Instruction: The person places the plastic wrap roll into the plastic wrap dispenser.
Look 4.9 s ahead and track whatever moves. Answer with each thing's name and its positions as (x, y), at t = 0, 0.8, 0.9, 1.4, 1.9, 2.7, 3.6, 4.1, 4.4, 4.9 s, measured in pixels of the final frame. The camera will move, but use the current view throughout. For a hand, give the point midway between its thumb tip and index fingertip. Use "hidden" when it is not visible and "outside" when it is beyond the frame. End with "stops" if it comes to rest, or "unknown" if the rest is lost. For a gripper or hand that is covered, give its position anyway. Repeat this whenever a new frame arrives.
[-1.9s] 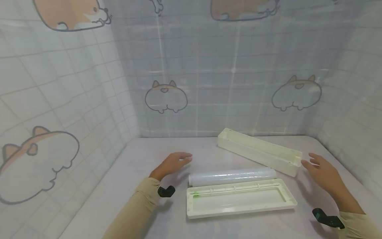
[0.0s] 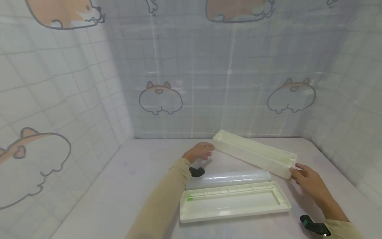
white plastic dispenser box: (254, 155) (254, 154) (254, 155) (254, 155) (253, 153) (251, 158) (249, 154) stops
left hand: (209, 148) (211, 141) (211, 141) (211, 140) (211, 140) (208, 143) (205, 142) (205, 142) (203, 144) (204, 146)

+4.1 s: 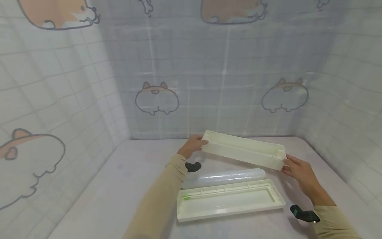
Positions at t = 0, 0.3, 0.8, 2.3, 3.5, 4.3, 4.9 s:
white plastic dispenser box: (243, 150) (242, 150) (243, 151) (236, 149) (229, 155) stops
left hand: (202, 141) (201, 142) (201, 144) (194, 147) (186, 155) (184, 155) (178, 156)
right hand: (282, 158) (282, 157) (283, 157) (273, 153) (264, 156) (263, 158) (267, 162)

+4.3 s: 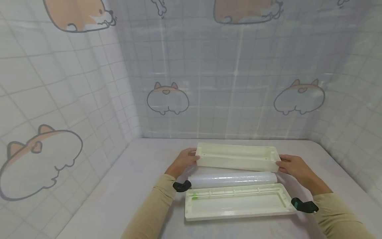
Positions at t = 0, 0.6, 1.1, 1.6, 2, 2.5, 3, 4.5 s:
plastic wrap roll: (233, 180) (233, 180) (233, 180) (232, 179) (232, 179) (232, 179) (232, 179) (231, 172)
left hand: (194, 155) (187, 156) (185, 168) (185, 175) (186, 179) (187, 181) (187, 180) (184, 170)
right hand: (274, 161) (279, 165) (278, 173) (272, 176) (272, 178) (272, 178) (271, 178) (271, 174)

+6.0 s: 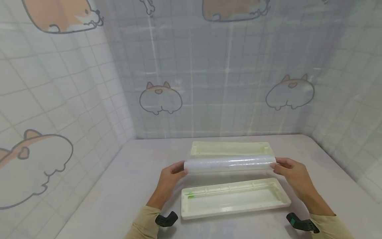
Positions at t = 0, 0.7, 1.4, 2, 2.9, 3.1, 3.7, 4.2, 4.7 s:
plastic wrap roll: (230, 164) (232, 162) (233, 155) (232, 149) stops
left hand: (181, 167) (184, 164) (185, 154) (186, 148) stops
right hand: (269, 162) (272, 161) (271, 156) (269, 152) stops

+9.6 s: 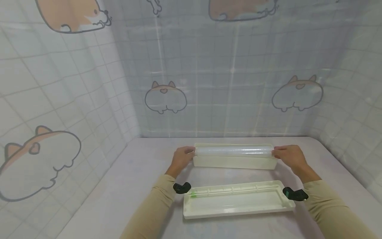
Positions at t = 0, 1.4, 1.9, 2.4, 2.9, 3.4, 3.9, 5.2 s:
white dispenser lid with green cutter: (238, 200) (238, 200) (238, 200) (238, 200) (238, 200) (238, 199) (238, 199) (239, 189)
left hand: (189, 152) (187, 156) (189, 167) (190, 177) (189, 184) (189, 189) (189, 188) (190, 179)
right hand: (270, 151) (274, 154) (277, 162) (277, 173) (275, 180) (274, 183) (275, 183) (279, 172)

